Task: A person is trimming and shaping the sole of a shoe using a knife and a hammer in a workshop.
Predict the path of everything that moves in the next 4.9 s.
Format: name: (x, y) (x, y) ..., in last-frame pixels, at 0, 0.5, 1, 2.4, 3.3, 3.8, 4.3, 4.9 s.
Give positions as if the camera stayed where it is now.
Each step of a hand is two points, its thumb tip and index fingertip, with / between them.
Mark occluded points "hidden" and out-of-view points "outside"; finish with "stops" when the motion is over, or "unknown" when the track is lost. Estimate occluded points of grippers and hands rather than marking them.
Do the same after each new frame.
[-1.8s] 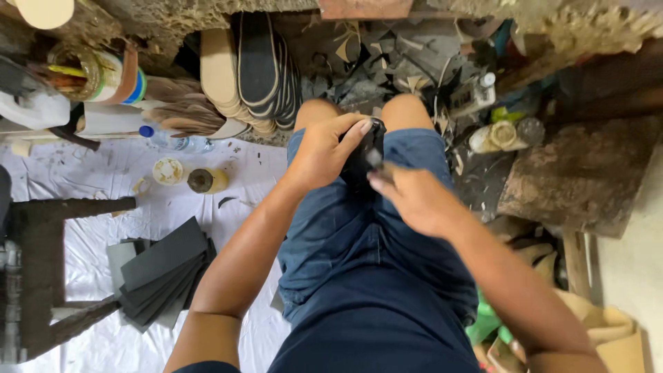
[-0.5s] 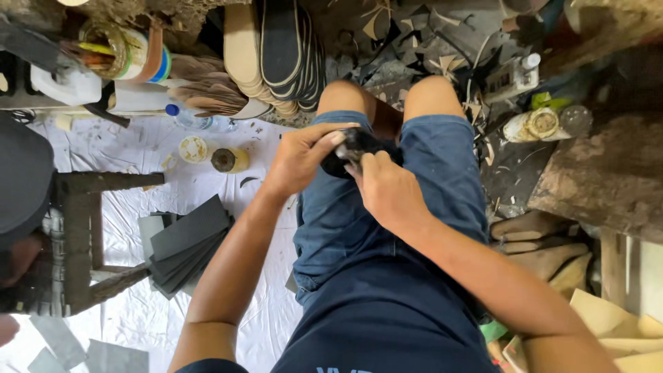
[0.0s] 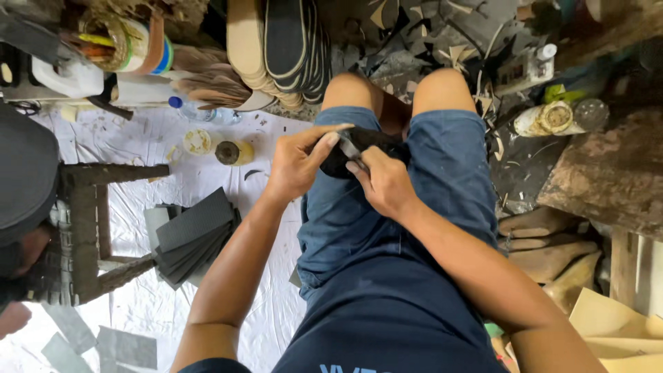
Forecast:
black shoe with perforated sole: (368, 148) (365, 154) (361, 156) (360, 162) (363, 163) (380, 143) (339, 136) (344, 158)
small metal trimming tool: (353, 153) (358, 161) (342, 165) (346, 173) (354, 181) hidden hidden hidden
long-headed cobbler's hammer: hidden hidden hidden hidden hidden outside (463, 17) (404, 157)
left hand: (335, 133)/(348, 122) (335, 143)/(346, 136) (324, 140)/(336, 132) (326, 147)/(335, 140) (332, 163)/(339, 155) (378, 165)/(382, 150) (345, 156)/(348, 147) (342, 161)/(342, 149)
right hand: (347, 165)/(362, 171) (355, 173)/(355, 198) (341, 176)/(354, 180) (341, 188)/(358, 192) (350, 192)/(375, 211) outside outside (391, 162)/(398, 175)

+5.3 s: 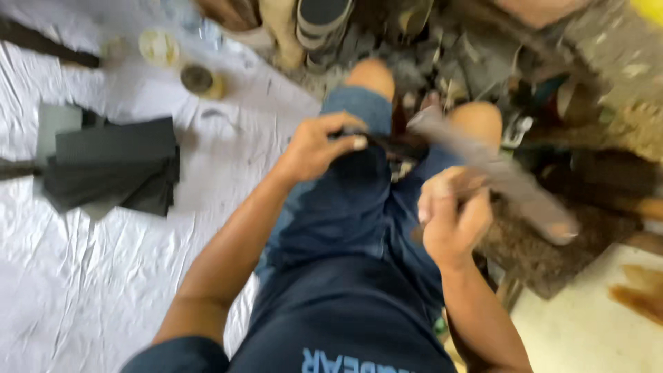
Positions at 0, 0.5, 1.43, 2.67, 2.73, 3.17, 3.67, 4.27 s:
black shoe with perforated sole: (379, 145) (377, 144) (438, 207) (424, 208) (424, 214) (429, 214) (426, 217) (434, 220)
long-headed cobbler's hammer: (479, 174) (416, 155) (563, 256) (507, 197) (538, 213) (568, 241) (510, 233) (662, 282)
left hand: (366, 142)/(369, 131) (362, 139)/(363, 127) (490, 166)/(481, 149) (434, 178)/(430, 161) (434, 179)/(430, 161) (443, 181)/(440, 161) (442, 179)/(437, 160) (450, 190)/(440, 181)
right hand: (403, 182)/(413, 182) (405, 174)/(414, 179) (540, 249)/(537, 238) (489, 210)/(502, 227) (518, 214)/(520, 203) (533, 221)/(519, 248) (544, 251)/(546, 267) (614, 258)/(616, 247)

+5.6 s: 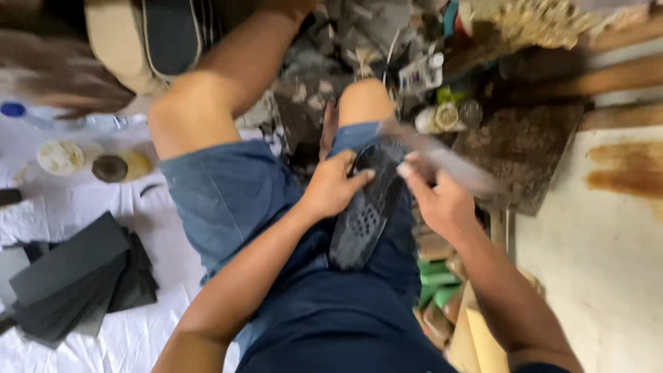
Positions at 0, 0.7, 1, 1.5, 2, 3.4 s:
black shoe with perforated sole: (368, 205) (370, 205) (367, 208) (356, 174) (361, 180) (339, 191)
long-headed cobbler's hammer: (431, 164) (428, 172) (425, 170) (506, 205) (440, 189) (427, 179)
left hand: (365, 177)/(357, 174) (368, 173)/(360, 172) (367, 174)/(360, 175) (364, 178)/(373, 162) (367, 186)/(374, 172) (333, 188)/(320, 189)
right hand: (405, 161)/(413, 181) (402, 176)/(398, 153) (412, 182)/(412, 164) (464, 206)/(457, 200) (432, 180)/(424, 190) (407, 174)/(412, 192)

